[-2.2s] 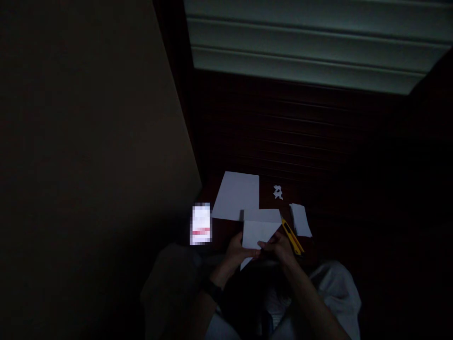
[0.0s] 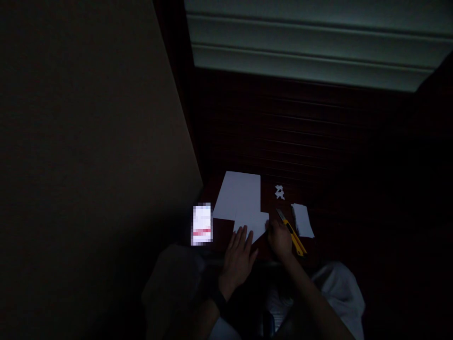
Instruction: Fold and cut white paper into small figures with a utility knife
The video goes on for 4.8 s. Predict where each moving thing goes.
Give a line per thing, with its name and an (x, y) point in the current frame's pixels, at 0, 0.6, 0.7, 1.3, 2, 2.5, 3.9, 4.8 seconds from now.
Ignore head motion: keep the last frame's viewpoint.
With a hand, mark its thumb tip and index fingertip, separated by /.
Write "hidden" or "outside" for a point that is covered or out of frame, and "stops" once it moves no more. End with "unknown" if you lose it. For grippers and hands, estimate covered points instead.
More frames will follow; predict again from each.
folded white paper sheet: (249, 227) (247, 225) (246, 224) (246, 225) (251, 269) (253, 274) (257, 264) (268, 262)
left hand: (256, 251)/(255, 232) (255, 247)/(255, 233) (252, 246)/(254, 234) (251, 254)/(248, 239) (255, 239)/(252, 239) (264, 259)/(261, 251) (261, 240)/(260, 241) (265, 240)/(267, 241)
right hand: (270, 225)/(271, 226) (267, 223)/(271, 224) (268, 221)/(272, 222) (258, 225)/(255, 225) (256, 250)/(258, 245) (265, 254)/(267, 256) (267, 231)/(269, 240) (282, 220)/(283, 229)

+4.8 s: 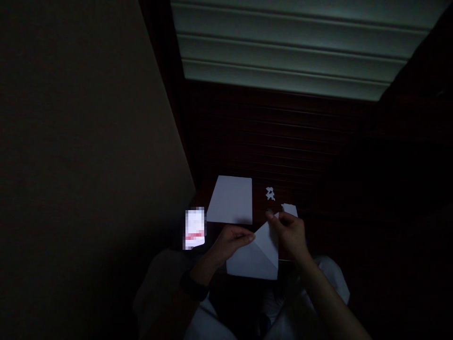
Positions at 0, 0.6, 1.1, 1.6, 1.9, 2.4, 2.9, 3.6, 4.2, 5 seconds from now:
folded white paper sheet: (258, 257) (266, 258) (270, 259) (263, 246) (257, 256) (256, 260) (254, 252) (268, 246) (267, 245) (247, 225)
left hand: (255, 237)/(257, 238) (250, 242)/(254, 244) (236, 249)/(240, 250) (259, 237)/(259, 237) (259, 243)/(258, 246) (260, 245)/(257, 250) (253, 239)/(252, 243) (252, 242)/(254, 244) (262, 244)/(263, 241) (241, 223)/(242, 223)
right hand: (270, 217)/(271, 226) (273, 218)/(275, 224) (281, 216)/(281, 218) (268, 225)/(269, 229) (268, 240)/(264, 241) (281, 244)/(287, 254) (304, 233)/(305, 235) (283, 213)/(282, 219) (275, 217)/(274, 224) (275, 227)/(273, 219)

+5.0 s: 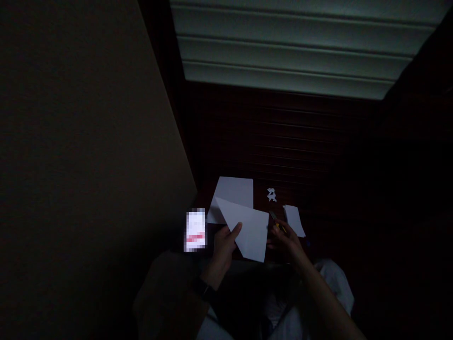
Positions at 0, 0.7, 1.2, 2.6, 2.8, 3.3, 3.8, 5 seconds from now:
folded white paper sheet: (248, 228) (262, 232) (259, 243) (255, 243) (248, 246) (263, 252) (265, 259) (270, 269)
left hand: (241, 225)/(242, 225) (225, 227)/(235, 233) (247, 242)/(248, 243) (243, 229)/(246, 231) (245, 233)/(243, 233) (262, 252)/(268, 252) (264, 249)/(271, 250) (252, 262)/(254, 261)
right hand: (276, 229)/(275, 221) (282, 241)/(280, 241) (280, 243)/(276, 237) (285, 253)/(273, 246) (283, 264)/(272, 249) (265, 255)/(261, 253) (268, 257)/(265, 256) (273, 254)/(272, 259)

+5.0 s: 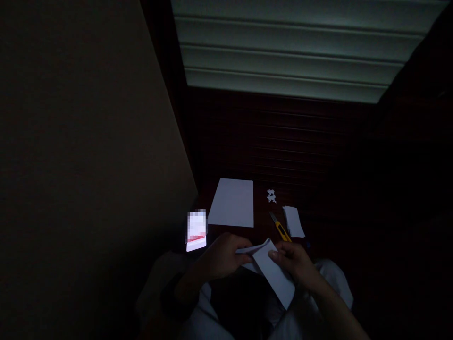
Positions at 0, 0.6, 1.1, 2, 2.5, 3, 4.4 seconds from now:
folded white paper sheet: (269, 267) (266, 283) (263, 293) (266, 291) (263, 281) (263, 278) (270, 288)
left hand: (252, 260)/(254, 259) (262, 247)/(266, 252) (270, 262)/(276, 268) (273, 262)/(275, 259) (265, 259)/(265, 263) (265, 261)/(264, 266) (267, 256)/(266, 261)
right hand: (272, 253)/(272, 258) (270, 265)/(268, 275) (268, 279)/(267, 282) (268, 268)/(269, 272) (272, 263)/(267, 256) (274, 258)/(270, 260) (271, 262)/(271, 262)

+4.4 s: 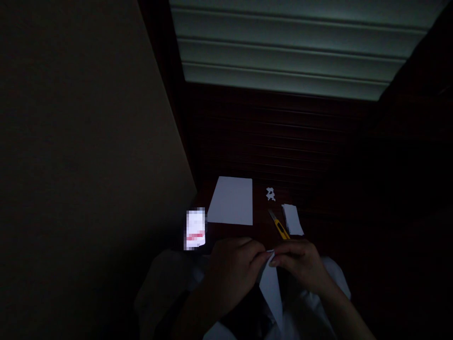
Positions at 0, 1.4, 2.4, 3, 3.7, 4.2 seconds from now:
folded white paper sheet: (270, 286) (270, 291) (271, 287) (269, 282) (264, 269) (260, 263)
left hand: (267, 254)/(266, 259) (267, 257)/(273, 262) (261, 257)/(271, 247) (256, 242)/(265, 234) (253, 234)/(260, 225) (250, 230)/(256, 226)
right hand: (271, 260)/(271, 260) (271, 264)/(269, 264) (274, 253)/(279, 260) (272, 250)/(276, 265) (267, 252)/(275, 269) (267, 253)/(277, 270)

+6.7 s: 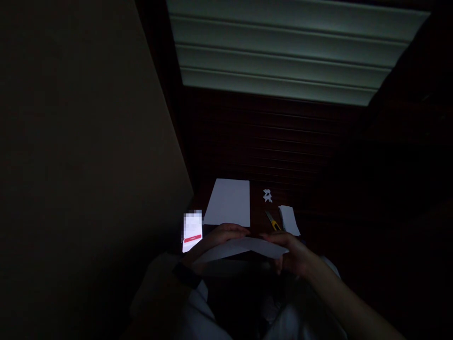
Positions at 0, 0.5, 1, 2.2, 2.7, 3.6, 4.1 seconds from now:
folded white paper sheet: (241, 247) (243, 260) (241, 261) (243, 266) (245, 275) (246, 264) (251, 260)
left hand: (245, 235)/(250, 233) (242, 232)/(245, 232) (242, 232)/(243, 232) (245, 244)/(242, 245) (258, 262)/(256, 261) (252, 249)/(251, 250) (252, 254)/(250, 262)
right hand: (265, 236)/(259, 245) (261, 254)/(275, 263) (261, 259)/(272, 269) (263, 265)/(273, 267) (263, 274)/(274, 271) (267, 245)/(273, 249) (257, 254)/(254, 257)

